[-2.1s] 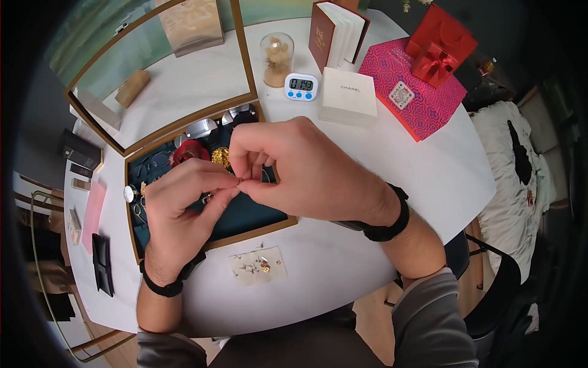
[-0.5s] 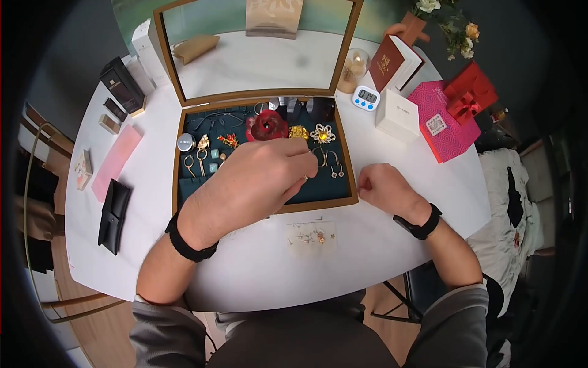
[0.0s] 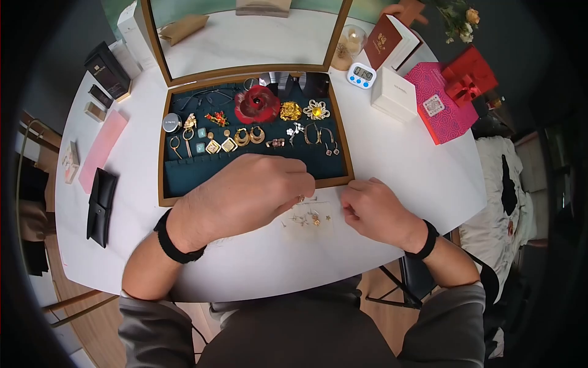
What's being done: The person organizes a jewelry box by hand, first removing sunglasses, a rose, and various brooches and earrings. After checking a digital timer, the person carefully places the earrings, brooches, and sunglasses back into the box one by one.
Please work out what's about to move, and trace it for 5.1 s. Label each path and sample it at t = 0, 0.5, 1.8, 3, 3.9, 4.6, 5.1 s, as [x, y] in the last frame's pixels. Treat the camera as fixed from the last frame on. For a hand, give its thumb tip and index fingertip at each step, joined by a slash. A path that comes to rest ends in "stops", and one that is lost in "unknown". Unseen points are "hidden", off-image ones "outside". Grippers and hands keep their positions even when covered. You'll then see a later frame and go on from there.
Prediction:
round gold stud earring: [301, 198] [301, 187] hidden [314, 119] [306, 108] [300, 91] [299, 87]
left hand: [295, 200]/[301, 193] [296, 188]/[304, 181] [288, 137]/[306, 120] [312, 119]/[317, 114] [298, 113]/[309, 107] [292, 98]/[294, 98] [288, 94]/[294, 94]
right hand: [351, 209]/[353, 207] [343, 207]/[343, 204] [310, 146]/[308, 129] [354, 177]/[339, 176] [309, 175]/[306, 178] [307, 183]/[305, 185] [319, 141]/[306, 138]

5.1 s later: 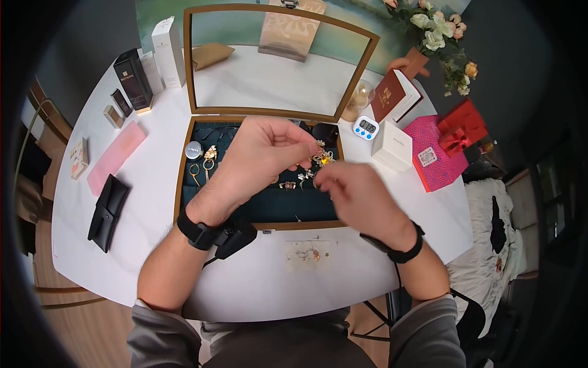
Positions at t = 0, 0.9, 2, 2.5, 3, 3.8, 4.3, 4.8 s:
round gold stud earring: [321, 144] [328, 169] hidden hidden hidden [332, 186] [328, 188] [328, 191]
left hand: [311, 149]/[316, 149] [319, 177]/[319, 175] [299, 201]/[314, 190] [299, 200]/[315, 187] [304, 196]/[313, 183] [324, 188]/[324, 183] [317, 190]/[319, 185] [318, 193]/[321, 188]
right hand: [329, 189]/[319, 186] [334, 171]/[332, 167] [327, 191]/[328, 191] [328, 186]/[330, 189] [331, 182]/[328, 186] [342, 166]/[340, 169] stops

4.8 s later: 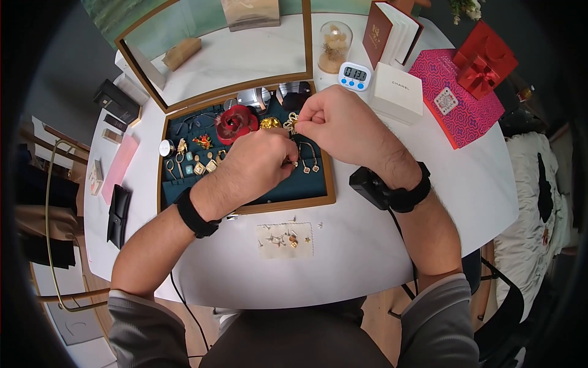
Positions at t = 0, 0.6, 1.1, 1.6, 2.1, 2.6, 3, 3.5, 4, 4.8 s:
small silver crystal stud earring: [269, 201] [269, 201] [269, 201] [269, 201] [268, 200] [272, 190] [265, 156] [268, 144] [274, 153] [283, 165]
left hand: [286, 167]/[289, 160] [285, 170]/[288, 160] [243, 174]/[247, 172] [264, 236]/[268, 229] [259, 194]/[260, 191] [260, 191]/[257, 187] [257, 162]/[253, 159] [266, 147]/[260, 148] [236, 163]/[235, 161] [240, 212]/[235, 211]
right hand: [300, 127]/[308, 128] [300, 128]/[308, 129] [312, 104]/[320, 103] [305, 118]/[312, 118] [306, 126]/[311, 123] [306, 128]/[311, 124] [277, 157]/[276, 150] [271, 143]/[274, 138] [285, 126]/[288, 122] [289, 164]/[289, 164]

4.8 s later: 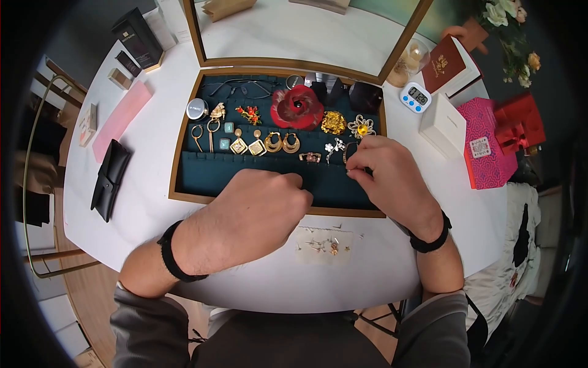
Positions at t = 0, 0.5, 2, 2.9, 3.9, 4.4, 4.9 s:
small gold and white stud earring: [334, 245] [334, 245] [334, 245] [334, 245] hidden hidden [313, 201]
left hand: [294, 213]/[287, 210] [291, 212]/[289, 209] [351, 242]/[354, 241] [368, 139]/[368, 145] [321, 255]/[327, 247] [320, 253]/[324, 249] [306, 203]/[307, 204]
right hand: [356, 171]/[356, 171] [353, 173]/[354, 173] [413, 140]/[415, 140] [385, 157]/[389, 152] [361, 223]/[358, 223] [356, 234]/[358, 232] [368, 212]/[370, 213]

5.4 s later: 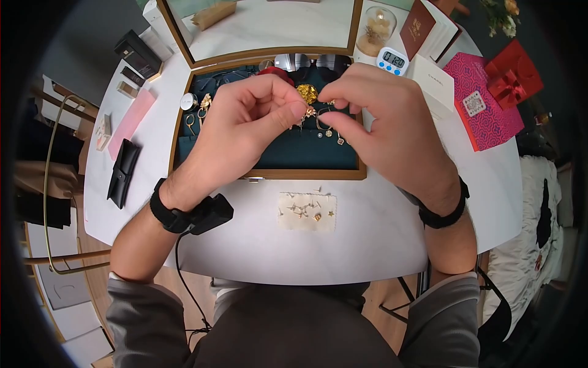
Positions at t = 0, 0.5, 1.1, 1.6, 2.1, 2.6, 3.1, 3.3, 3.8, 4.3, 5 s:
small gold and white stud earring: [310, 111] [315, 107] [293, 106] [283, 111] [302, 122] [304, 130] [303, 121] [307, 112] [322, 106] [321, 88] [307, 105]
left hand: [300, 109]/[301, 111] [304, 103]/[309, 107] [292, 115]/[298, 114] [288, 118]/[294, 118] [250, 93]/[257, 87] [255, 100]/[261, 96] [297, 130]/[302, 114] [304, 123]/[305, 109] [312, 120]/[316, 107] [314, 97]/[313, 85] [298, 108]/[299, 100]
right hand: [330, 113]/[332, 100] [318, 113]/[331, 110] [302, 118]/[301, 106] [299, 121]/[297, 110] [313, 128]/[315, 123] [315, 136]/[312, 131] [312, 128]/[316, 124] [316, 120]/[321, 116] [328, 112]/[326, 110] [328, 119]/[319, 89] [344, 107]/[338, 79]

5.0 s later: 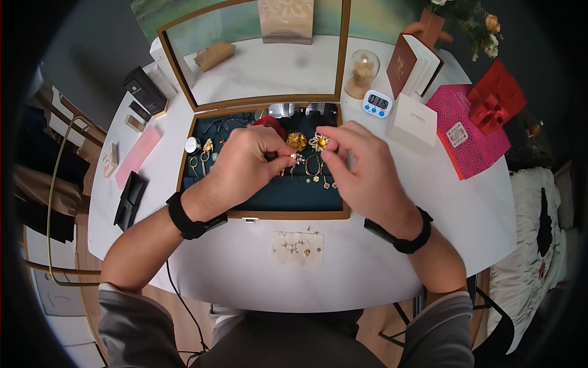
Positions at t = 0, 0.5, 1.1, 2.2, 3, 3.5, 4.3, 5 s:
small gold and white stud earring: [294, 156] [299, 177] [299, 182] stops
small gold stud earring: [307, 253] [307, 253] [307, 253] [307, 253] hidden hidden [300, 170] [286, 178]
left hand: [287, 158]/[288, 151] [294, 183]/[298, 175] [292, 188]/[296, 180] [287, 247]/[295, 239] [290, 236]/[293, 232] [287, 196]/[287, 192] [294, 176]/[295, 169] [282, 181]/[285, 177]
right hand: [325, 158]/[319, 134] [330, 154]/[326, 141] [326, 161]/[324, 151] [323, 164]/[322, 156] [320, 169]/[319, 163] [310, 194]/[309, 194] [312, 174]/[321, 177] [315, 171]/[320, 169]

